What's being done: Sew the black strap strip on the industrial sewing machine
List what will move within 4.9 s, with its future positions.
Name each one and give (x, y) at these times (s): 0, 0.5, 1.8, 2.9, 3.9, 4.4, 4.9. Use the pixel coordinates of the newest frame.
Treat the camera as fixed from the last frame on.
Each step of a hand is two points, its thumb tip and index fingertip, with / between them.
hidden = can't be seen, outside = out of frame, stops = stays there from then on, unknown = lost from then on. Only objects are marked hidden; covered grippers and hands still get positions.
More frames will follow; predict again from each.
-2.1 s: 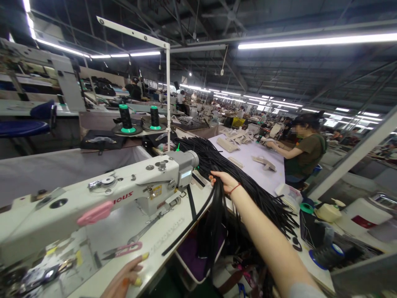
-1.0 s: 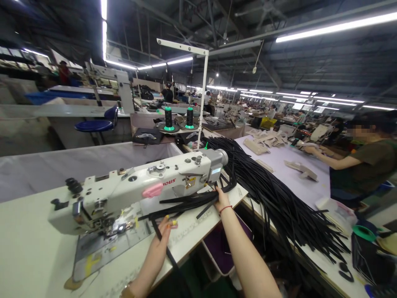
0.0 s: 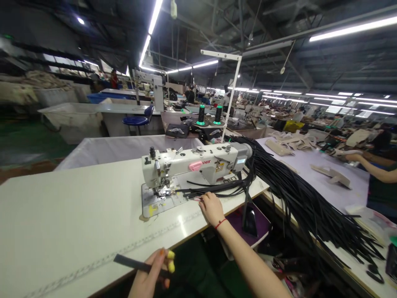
black strap strip: (146, 267) (107, 275) (154, 202) (154, 203) (153, 206) (151, 201) (149, 196)
pink-handled thread snips: (197, 199) (195, 212) (167, 215) (168, 213) (171, 221) (169, 220) (167, 218)
left hand: (165, 248)/(173, 255) (123, 254)/(139, 259) (145, 195)/(150, 191) (148, 197)/(153, 191) (146, 198)/(152, 191) unknown
right hand: (202, 203)/(202, 199) (187, 214)/(183, 220) (158, 203)/(155, 199) (155, 200)/(152, 198) (154, 207)/(154, 204) unknown

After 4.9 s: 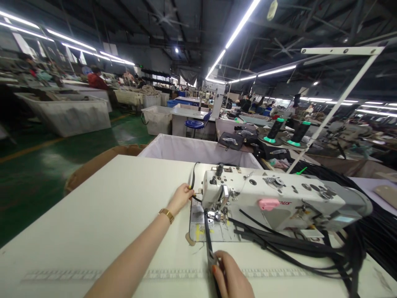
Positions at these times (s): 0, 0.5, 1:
black strap strip: (207, 232) (191, 204) (183, 205)
pink-handled thread snips: (215, 261) (202, 222) (200, 213)
left hand: (196, 189)/(194, 190) (185, 195)/(182, 196) (185, 198)/(183, 199)
right hand: (213, 260)/(213, 253) (207, 229)/(204, 223) (198, 225)/(201, 211)

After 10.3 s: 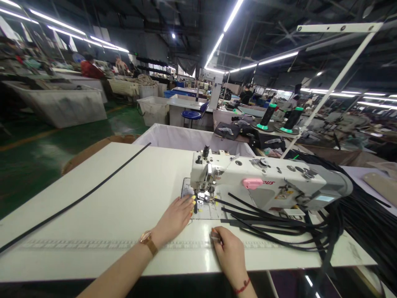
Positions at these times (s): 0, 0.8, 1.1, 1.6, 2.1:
black strap strip: (195, 207) (195, 197) (194, 192) hidden hidden
left hand: (191, 213)/(196, 204) (193, 213)/(199, 203) (192, 194)/(197, 192) (203, 185)/(208, 178) unknown

